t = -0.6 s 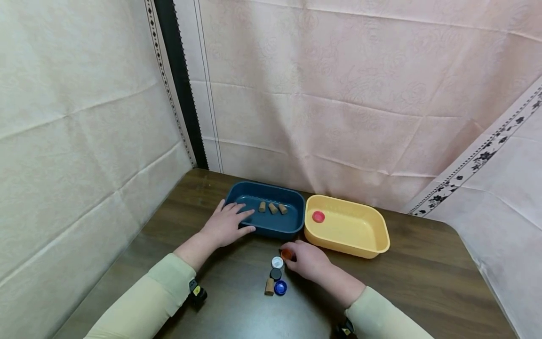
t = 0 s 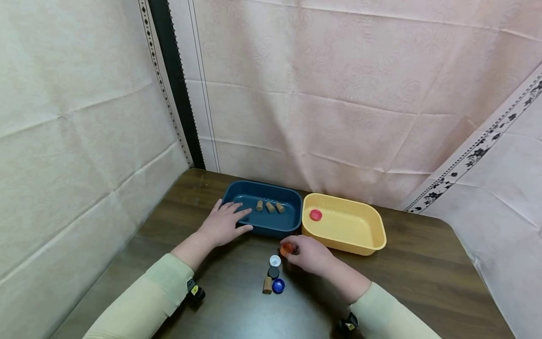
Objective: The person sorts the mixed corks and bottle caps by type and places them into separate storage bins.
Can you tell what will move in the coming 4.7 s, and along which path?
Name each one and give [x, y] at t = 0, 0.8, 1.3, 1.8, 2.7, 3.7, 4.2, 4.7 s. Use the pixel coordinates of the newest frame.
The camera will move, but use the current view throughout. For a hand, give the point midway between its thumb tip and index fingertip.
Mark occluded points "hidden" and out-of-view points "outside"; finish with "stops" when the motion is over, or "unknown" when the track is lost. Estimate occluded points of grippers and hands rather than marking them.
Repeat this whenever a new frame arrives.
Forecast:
orange bottle cap: [287, 249] [308, 226] [328, 209] [333, 212] [330, 215] stops
right hand: [281, 250] [303, 227] [326, 211] [329, 213] [326, 216] [330, 211] [320, 229] [303, 245]

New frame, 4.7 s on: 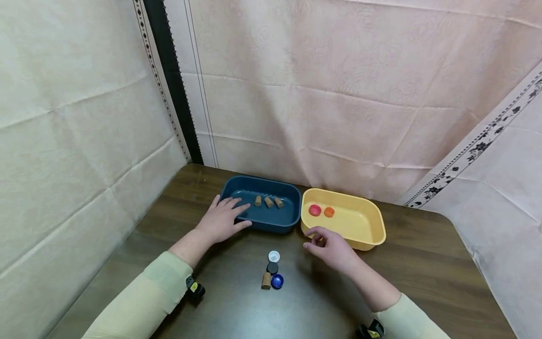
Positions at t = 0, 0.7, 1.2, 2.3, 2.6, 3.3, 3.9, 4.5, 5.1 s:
blue bottle cap: [277, 281] [277, 281] [278, 281] [285, 273] [292, 262] [316, 235] [339, 219] [344, 211] [344, 215]
right hand: [302, 242] [274, 279] [270, 283] [277, 275] [286, 264] [312, 237] [334, 216] [337, 212] [340, 214]

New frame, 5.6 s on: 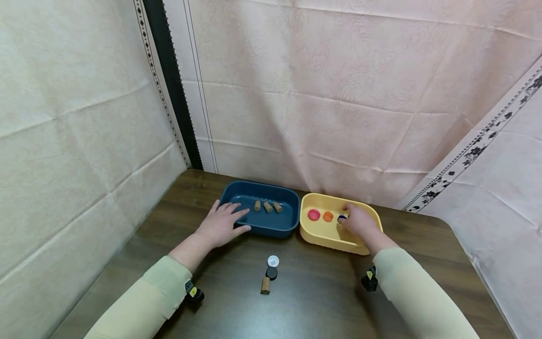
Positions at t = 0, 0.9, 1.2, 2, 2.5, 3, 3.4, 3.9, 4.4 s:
white bottle cap: [273, 261] [273, 261] [273, 261] [273, 261] [273, 261] [273, 260] [274, 258] [275, 251] [283, 242]
right hand: [340, 214] [333, 221] [323, 237] [290, 249] [269, 257] [265, 260] [266, 260] [267, 252] [276, 243]

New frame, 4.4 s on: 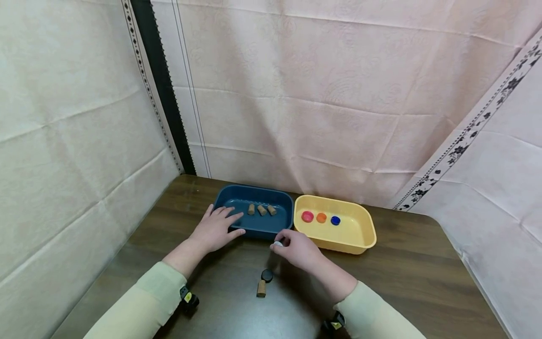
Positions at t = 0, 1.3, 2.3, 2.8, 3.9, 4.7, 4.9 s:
white bottle cap: [278, 244] [337, 221] [345, 219] [346, 221] stops
right hand: [271, 245] [332, 217] [341, 218] [344, 221] [343, 216] [326, 246] [321, 254]

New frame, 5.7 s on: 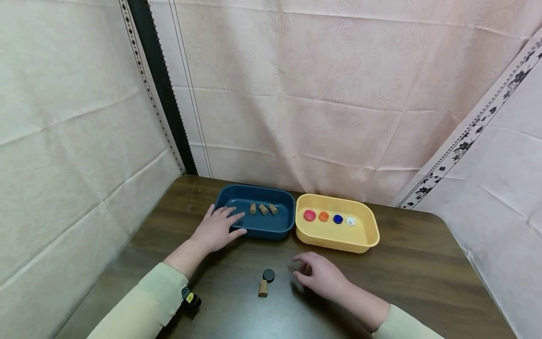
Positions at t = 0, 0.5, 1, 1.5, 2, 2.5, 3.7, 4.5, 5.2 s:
black bottle cap: [268, 275] [268, 275] [268, 275] [269, 274] [277, 265] [289, 250] [313, 219] [309, 227] [309, 228]
right hand: [291, 267] [267, 274] [263, 276] [264, 276] [272, 266] [285, 251] [310, 223] [306, 229] [308, 223]

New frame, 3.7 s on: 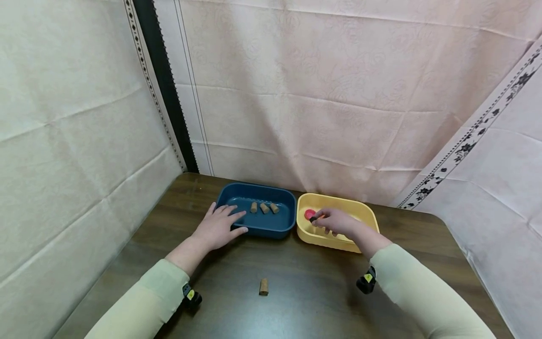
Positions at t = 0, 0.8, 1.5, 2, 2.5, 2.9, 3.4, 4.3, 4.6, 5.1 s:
brown cork: [263, 286] [263, 286] [263, 286] [263, 286] [263, 286] [263, 286] [263, 286] [265, 284] [267, 275] [271, 260]
right hand: [311, 223] [307, 229] [309, 223] [308, 220] [304, 243] [292, 256] [265, 281] [261, 286] [264, 274] [269, 258]

